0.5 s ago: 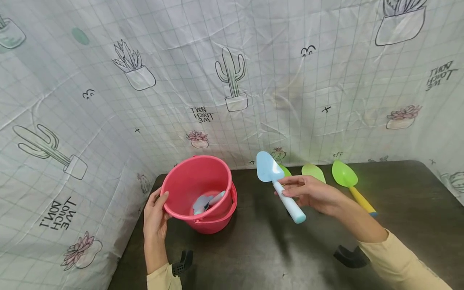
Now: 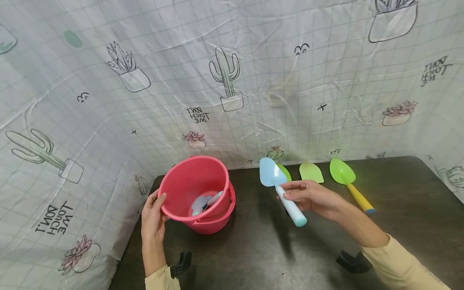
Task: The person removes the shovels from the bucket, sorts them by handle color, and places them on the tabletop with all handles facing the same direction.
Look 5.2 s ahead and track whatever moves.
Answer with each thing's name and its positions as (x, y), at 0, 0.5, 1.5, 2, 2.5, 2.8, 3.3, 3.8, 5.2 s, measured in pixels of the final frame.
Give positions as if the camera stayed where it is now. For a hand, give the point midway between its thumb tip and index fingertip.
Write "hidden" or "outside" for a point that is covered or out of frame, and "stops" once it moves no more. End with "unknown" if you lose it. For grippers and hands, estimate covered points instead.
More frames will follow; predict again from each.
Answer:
light blue shovel with teal-tipped handle: (280, 190) (285, 205) (298, 223) (302, 235) (308, 245) (310, 249) (308, 253) (306, 254) (295, 253)
right hand: (288, 193) (292, 207) (304, 224) (309, 238) (314, 248) (317, 254) (316, 258) (315, 259) (304, 258)

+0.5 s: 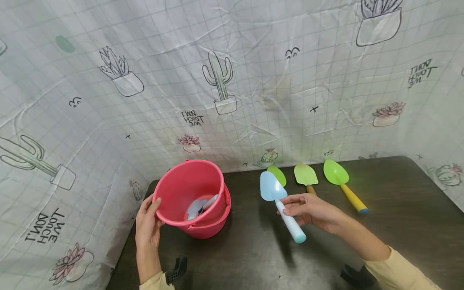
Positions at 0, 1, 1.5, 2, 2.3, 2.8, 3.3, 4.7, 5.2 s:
light blue shovel with teal-tipped handle: (280, 205) (293, 224) (297, 236) (303, 245) (305, 250) (303, 253) (302, 254) (291, 254) (285, 256)
right hand: (287, 208) (299, 225) (304, 239) (310, 249) (313, 254) (312, 259) (311, 259) (300, 259) (291, 245)

